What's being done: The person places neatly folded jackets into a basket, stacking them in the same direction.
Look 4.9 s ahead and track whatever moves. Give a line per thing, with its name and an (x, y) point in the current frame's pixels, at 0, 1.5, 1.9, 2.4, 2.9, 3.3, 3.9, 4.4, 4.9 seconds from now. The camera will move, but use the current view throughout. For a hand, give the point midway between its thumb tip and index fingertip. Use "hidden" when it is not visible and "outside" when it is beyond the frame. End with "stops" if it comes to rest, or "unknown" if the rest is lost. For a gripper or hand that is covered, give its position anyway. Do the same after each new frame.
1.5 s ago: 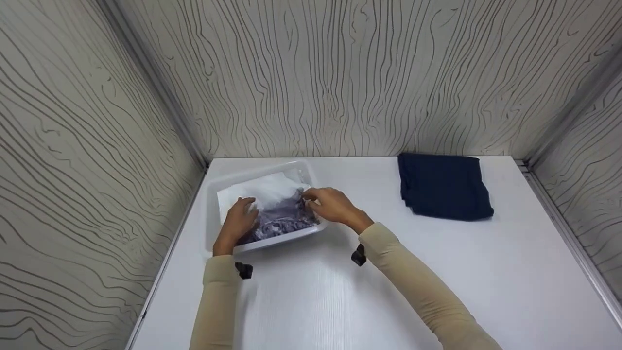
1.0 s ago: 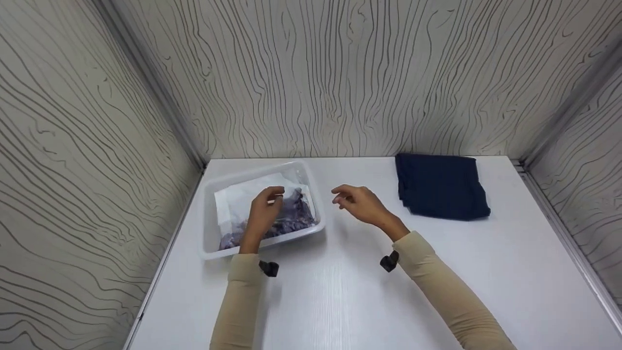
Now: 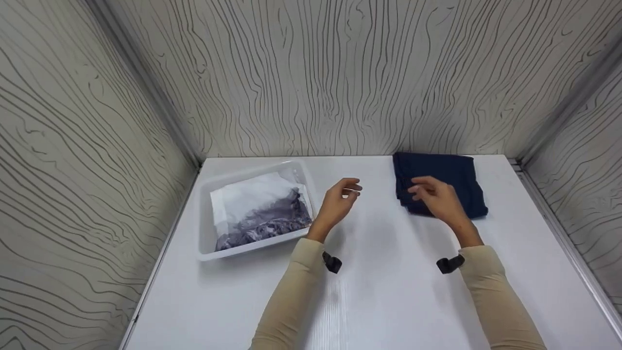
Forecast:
folded navy jacket: (438, 184) (435, 185) (431, 189) (411, 199) (403, 203) (392, 209) (386, 215) stops
left hand: (365, 195) (389, 197) (386, 199) (376, 206) (369, 209) (366, 210) (363, 211) (362, 207) (371, 216)
right hand: (421, 193) (478, 204) (472, 215) (454, 222) (446, 212) (434, 216) (425, 218) (425, 207) (412, 215)

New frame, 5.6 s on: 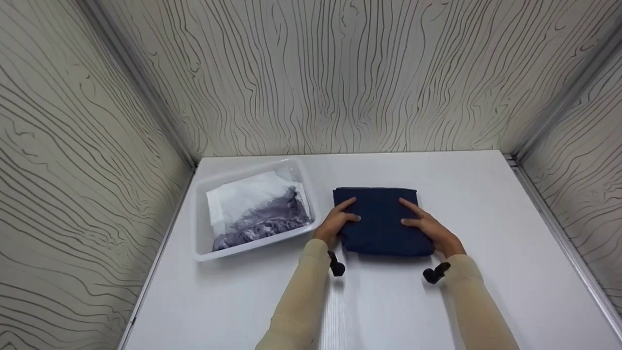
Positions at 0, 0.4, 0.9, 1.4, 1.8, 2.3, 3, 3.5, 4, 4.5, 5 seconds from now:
folded navy jacket: (381, 221) (380, 220) (383, 213) (387, 205) (387, 199) (383, 194) (368, 188) (354, 186) (343, 185) (332, 184) (320, 185)
left hand: (367, 216) (365, 215) (367, 208) (370, 201) (368, 195) (363, 191) (349, 184) (334, 183) (324, 182) (312, 182) (301, 183)

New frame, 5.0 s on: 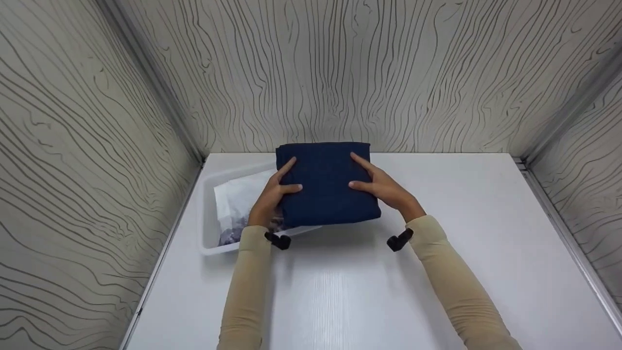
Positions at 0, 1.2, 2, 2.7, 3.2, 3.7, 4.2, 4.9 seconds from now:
folded navy jacket: (328, 183) (300, 186) (282, 190) (269, 194) (264, 197) stops
left hand: (308, 181) (280, 185) (262, 190) (250, 194) (246, 198) (249, 202) (248, 205) (247, 208)
right hand: (357, 177) (328, 178) (310, 180) (298, 185) (293, 189) (296, 193) (299, 196) (299, 208)

